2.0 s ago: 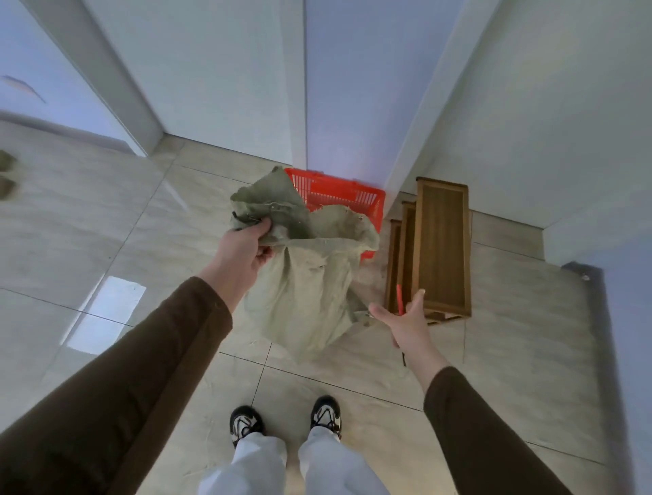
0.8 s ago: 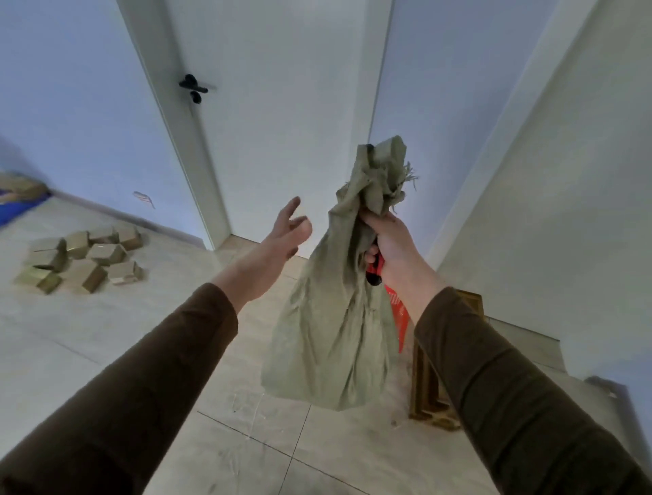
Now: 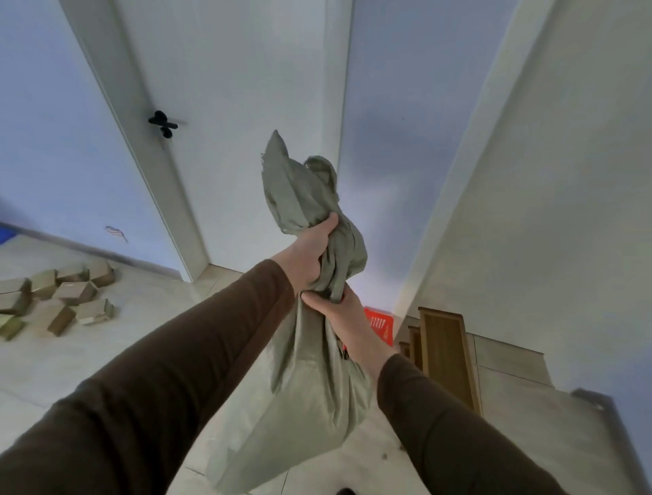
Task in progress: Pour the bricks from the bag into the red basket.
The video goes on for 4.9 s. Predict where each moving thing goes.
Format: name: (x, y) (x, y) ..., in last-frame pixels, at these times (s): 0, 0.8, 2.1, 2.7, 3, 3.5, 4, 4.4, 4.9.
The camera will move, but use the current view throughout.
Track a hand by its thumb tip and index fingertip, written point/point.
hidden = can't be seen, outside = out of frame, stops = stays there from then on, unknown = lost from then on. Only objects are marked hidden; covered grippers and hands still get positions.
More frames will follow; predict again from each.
green woven sack: (311, 342) (329, 297) (311, 296) (312, 284) (305, 283) (332, 279) (359, 284) (364, 254) (369, 245)
red utility knife: (344, 350) hidden (362, 291) (302, 225) (326, 219) (377, 216) (438, 218) (446, 208) (442, 187)
left hand: (346, 213)/(346, 231) (258, 334)/(249, 363) (276, 237)/(279, 239) (296, 230)/(302, 230) (253, 264)/(252, 258) (266, 293)/(267, 272) (302, 271)/(306, 276) (318, 210)/(318, 215) (329, 188)/(334, 186)
right hand: (299, 294)/(314, 282) (361, 219)/(347, 221) (352, 284)/(353, 285) (291, 240)/(289, 220) (312, 225)/(312, 220) (363, 215)/(367, 215) (432, 227)/(428, 225) (441, 213)/(438, 214) (434, 194)/(431, 195)

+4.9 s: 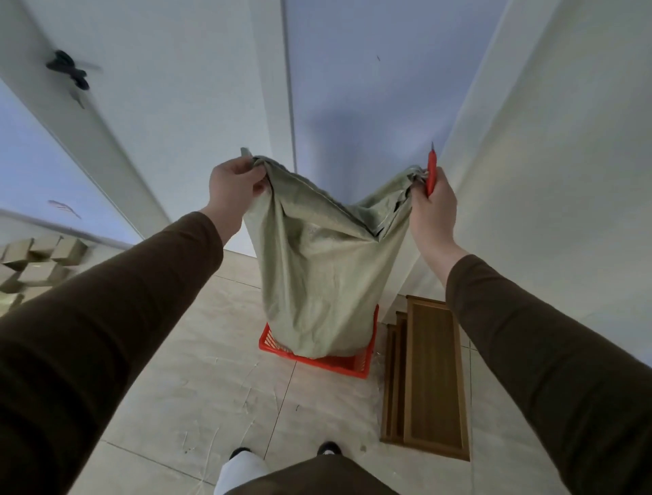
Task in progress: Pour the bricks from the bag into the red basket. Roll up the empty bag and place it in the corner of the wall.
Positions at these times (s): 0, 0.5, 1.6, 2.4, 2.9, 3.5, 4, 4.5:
green woven sack: (321, 260) (319, 240) (305, 246) (247, 245) (189, 390) outside (160, 476) outside
red utility knife: (431, 171) (440, 133) (333, 27) (309, 193) (189, 255) (193, 311) (192, 414) (125, 431)
left hand: (261, 175)/(267, 174) (262, 122)/(265, 125) (297, 179)/(283, 119) (220, 136)/(213, 124) (117, 244)/(32, 175) (100, 351)/(110, 324) (90, 373)/(159, 369) (12, 433)/(62, 416)
right hand: (418, 182)/(413, 184) (427, 136)/(424, 142) (313, 97)/(291, 72) (242, 215)/(300, 144) (115, 274)/(145, 263) (151, 323)/(179, 334) (127, 393)/(137, 393) (70, 400)/(83, 412)

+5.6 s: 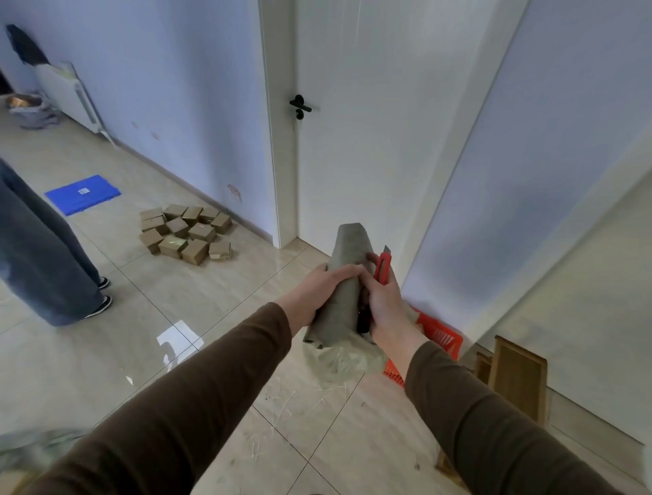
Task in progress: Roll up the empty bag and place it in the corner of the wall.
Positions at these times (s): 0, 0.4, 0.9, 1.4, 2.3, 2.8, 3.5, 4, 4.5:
green woven sack: (342, 301) (347, 280) (336, 285) (346, 276) (346, 271) (340, 273) (335, 271) (336, 273) (354, 291)
red utility knife: (378, 281) (379, 296) (366, 292) (374, 278) (369, 289) (371, 284) (366, 291) (367, 291) (389, 305)
left hand: (365, 268)/(358, 277) (338, 265)/(355, 282) (337, 255)/(336, 277) (349, 266)/(345, 268) (345, 270)/(331, 263) (321, 256)/(314, 270) (335, 259)/(343, 274) (318, 245)/(350, 275) (344, 267)/(364, 292)
right hand: (355, 264)/(361, 255) (370, 260)/(353, 284) (358, 264)/(339, 285) (355, 260)/(338, 274) (355, 261)/(359, 256) (355, 254)/(347, 263) (350, 250)/(341, 269) (362, 252)/(337, 273) (382, 275)/(371, 277)

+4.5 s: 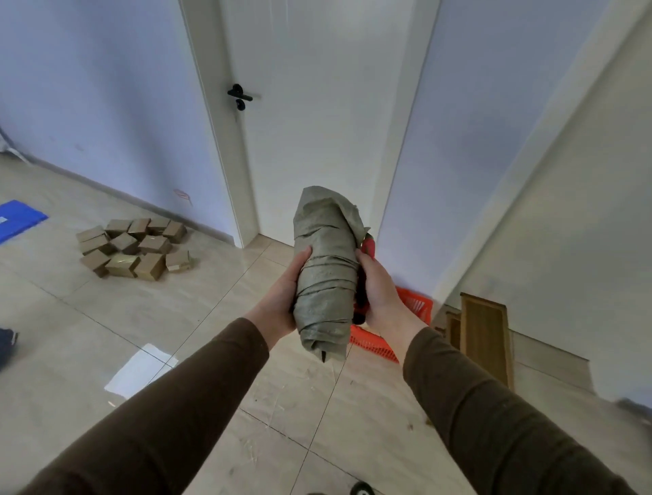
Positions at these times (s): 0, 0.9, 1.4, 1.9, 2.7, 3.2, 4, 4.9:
green woven sack: (328, 270) (518, 396) outside outside outside outside outside outside
red utility knife: (364, 278) outside outside outside outside outside outside outside
left hand: (314, 248)/(338, 270) (531, 366)/(517, 382) outside outside outside outside outside outside
right hand: (353, 250)/(342, 255) (596, 436)/(542, 430) outside outside outside outside outside outside

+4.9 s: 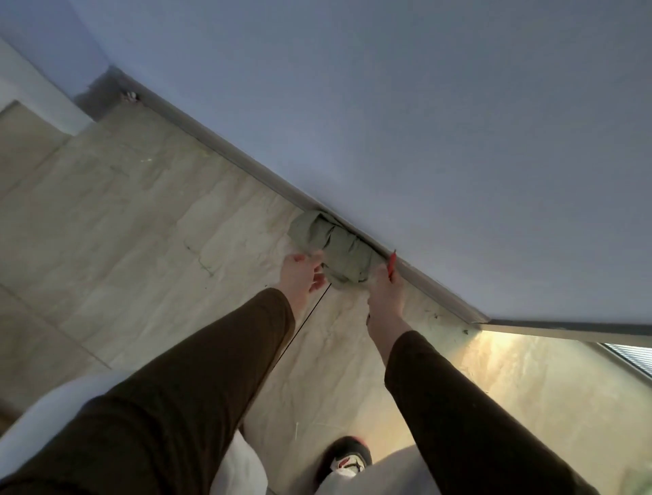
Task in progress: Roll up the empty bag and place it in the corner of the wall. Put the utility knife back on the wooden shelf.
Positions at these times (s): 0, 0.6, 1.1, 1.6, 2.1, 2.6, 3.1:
red utility knife: (391, 270) (229, 314) hidden hidden hidden hidden outside
left hand: (321, 255)/(308, 258) outside unknown
right hand: (379, 268)/(373, 269) (197, 224)/(148, 246) unknown

